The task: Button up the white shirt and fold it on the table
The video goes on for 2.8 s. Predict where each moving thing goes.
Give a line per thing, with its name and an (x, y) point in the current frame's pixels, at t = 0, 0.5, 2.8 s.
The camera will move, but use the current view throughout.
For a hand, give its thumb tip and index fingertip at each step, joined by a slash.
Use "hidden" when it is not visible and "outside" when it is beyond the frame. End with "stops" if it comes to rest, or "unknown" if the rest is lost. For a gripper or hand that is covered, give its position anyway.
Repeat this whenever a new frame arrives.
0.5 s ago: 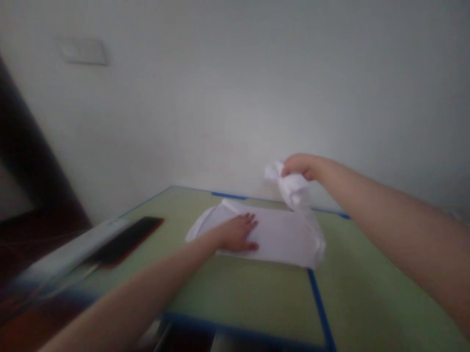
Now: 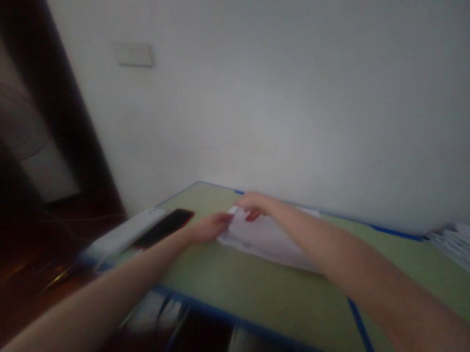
white collared shirt: (266, 238) (278, 232) (337, 285)
left hand: (230, 227)/(236, 220) (261, 240)/(264, 213) (310, 230)/(308, 220)
right hand: (230, 202)/(235, 204) (291, 242)/(289, 221) (367, 240)/(356, 230)

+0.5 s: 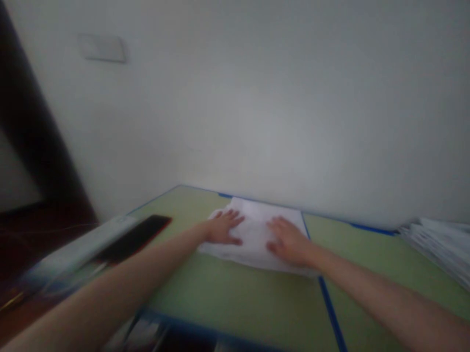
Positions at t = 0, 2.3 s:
white collared shirt: (258, 236) (316, 286)
left hand: (241, 244)/(246, 217) (290, 232)/(289, 222)
right hand: (270, 245)/(270, 224) (343, 239)/(333, 229)

